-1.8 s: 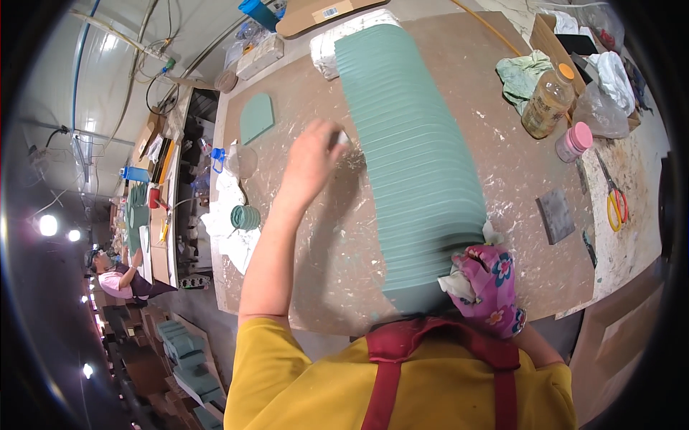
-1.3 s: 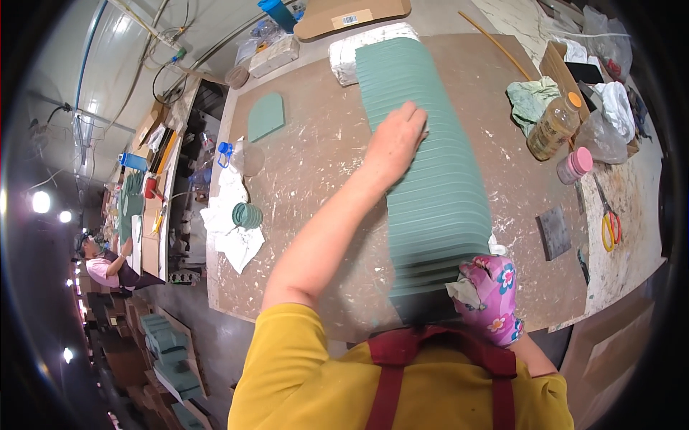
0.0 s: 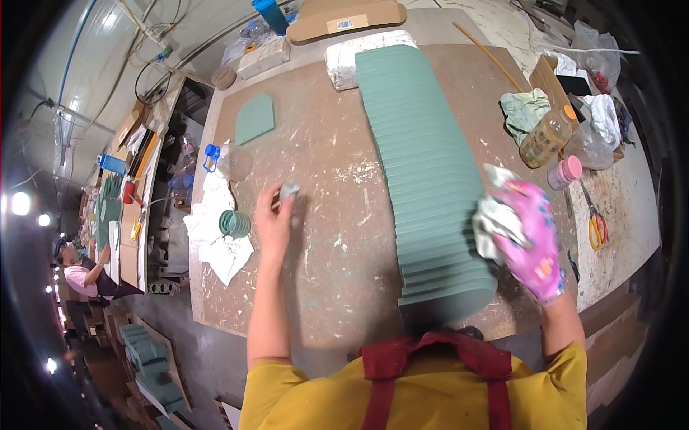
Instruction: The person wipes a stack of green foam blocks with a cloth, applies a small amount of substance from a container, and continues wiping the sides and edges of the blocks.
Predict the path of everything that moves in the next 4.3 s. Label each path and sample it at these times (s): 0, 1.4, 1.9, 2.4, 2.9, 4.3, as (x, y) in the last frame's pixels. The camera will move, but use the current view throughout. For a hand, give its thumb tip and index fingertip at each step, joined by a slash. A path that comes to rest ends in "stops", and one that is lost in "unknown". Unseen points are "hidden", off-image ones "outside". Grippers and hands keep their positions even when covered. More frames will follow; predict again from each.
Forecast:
crumpled white wiping cloth: (496, 224) (467, 209) (467, 204) (530, 190) (398, 189) (441, 75)
small grey-green block: (290, 191) (363, 72) (245, 220) (240, 254) stops
left hand: (291, 195)/(282, 183) (359, 74)/(357, 65) (252, 226)/(239, 214) (248, 250)/(234, 241) (432, 304)/(403, 242) (426, 178)/(427, 146)
right hand: (493, 235)/(499, 197) (459, 225)/(467, 189) (467, 219)/(476, 180) (539, 199)/(543, 174) (384, 251)/(358, 223) (447, 78)/(443, 64)

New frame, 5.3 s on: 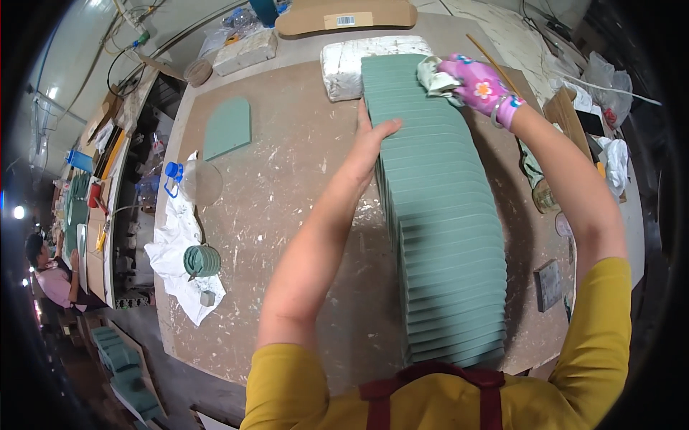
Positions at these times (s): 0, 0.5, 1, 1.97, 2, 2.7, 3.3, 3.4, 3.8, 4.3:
crumpled white wiping cloth: (437, 78) (426, 70) (400, 67) (465, 93) (470, 92) (472, 138) (487, 134) (469, 137) (481, 140) (478, 142)
small grey-green block: (208, 298) (208, 298) (208, 298) (208, 298) (208, 298) (208, 298) (208, 293) (201, 306) (323, 202) (423, 63)
left hand: (402, 120)/(378, 95) (395, 121)/(372, 99) (390, 122)/(369, 102) (393, 124)/(364, 103) (392, 124)/(364, 103) (374, 123)/(352, 102) (213, 299)/(199, 293) (208, 307)/(195, 300) (301, 212)/(294, 187) (402, 71)/(398, 54)
right hand: (445, 80)/(436, 67) (439, 73)/(432, 66) (415, 80)/(404, 58) (458, 92)/(460, 84) (468, 92)/(472, 87) (468, 153)/(466, 135) (483, 157)/(478, 136) (466, 158)/(463, 138) (470, 161)/(471, 140) (468, 165)/(471, 143)

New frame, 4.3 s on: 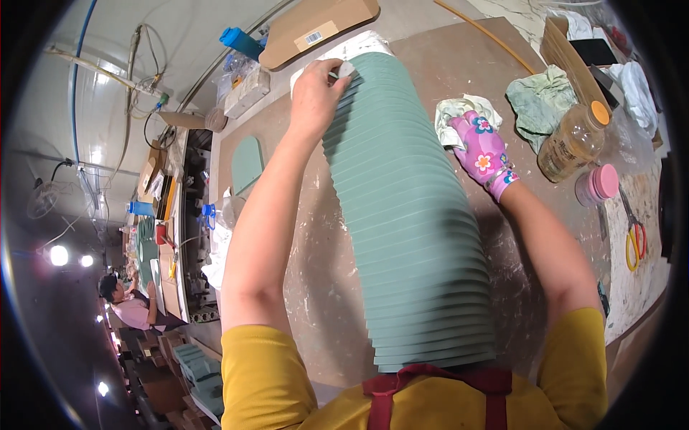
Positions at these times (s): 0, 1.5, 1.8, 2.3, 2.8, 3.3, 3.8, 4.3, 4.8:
crumpled white wiping cloth: (461, 117) (456, 115) (347, 65) (465, 107) (479, 136) (341, 113) (316, 128) (327, 117) (314, 139)
small grey-green block: (346, 71) (303, 60) (295, 177) (232, 317) (240, 311) stops
left hand: (347, 79)/(338, 64) (319, 66)/(310, 58) (299, 187)/(293, 173) (223, 318)/(220, 320) (245, 305)/(236, 307) (365, 165)/(355, 146) (365, 160)/(347, 137) (370, 159)/(349, 134) (370, 159)/(353, 134)
right hand: (457, 145)/(453, 121) (458, 137)/(453, 116) (381, 71)/(358, 57) (474, 109)/(467, 91) (494, 140)/(486, 112) (356, 124)/(340, 116) (337, 135)/(327, 127) (349, 126)/(334, 121) (320, 130)/(312, 120)

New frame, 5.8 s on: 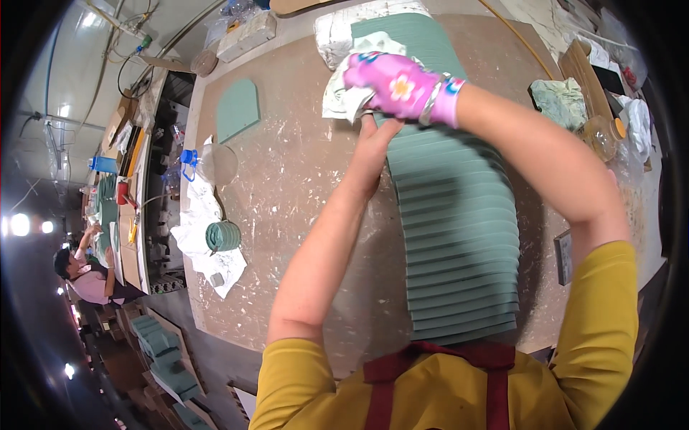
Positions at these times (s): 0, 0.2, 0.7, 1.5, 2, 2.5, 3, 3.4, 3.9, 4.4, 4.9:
crumpled white wiping cloth: (349, 88) (397, 75) (388, 80) (483, 70) (365, 55) (463, 56) (506, 160) (513, 145) (505, 157) (506, 162) (509, 162)
small grey-green block: (216, 279) (216, 279) (216, 279) (216, 279) (216, 279) (216, 279) (216, 279) (216, 279) (206, 287) (364, 27) (388, 27)
left hand: (398, 117)/(375, 96) (397, 118)/(362, 95) (397, 118)/(369, 98) (377, 108)/(358, 91) (394, 94)/(368, 76) (390, 89)/(362, 70) (384, 91)/(358, 72) (299, 227)/(298, 224) (204, 288)/(196, 290) (359, 41)/(353, 21) (384, 36)/(387, 21)
right hand: (373, 98)/(350, 83) (405, 86)/(390, 66) (398, 90)/(385, 73) (484, 63)/(482, 50) (371, 79)/(358, 66) (472, 57)/(468, 48) (518, 171)/(517, 151) (521, 161)/(521, 140) (515, 171)/(516, 149) stops

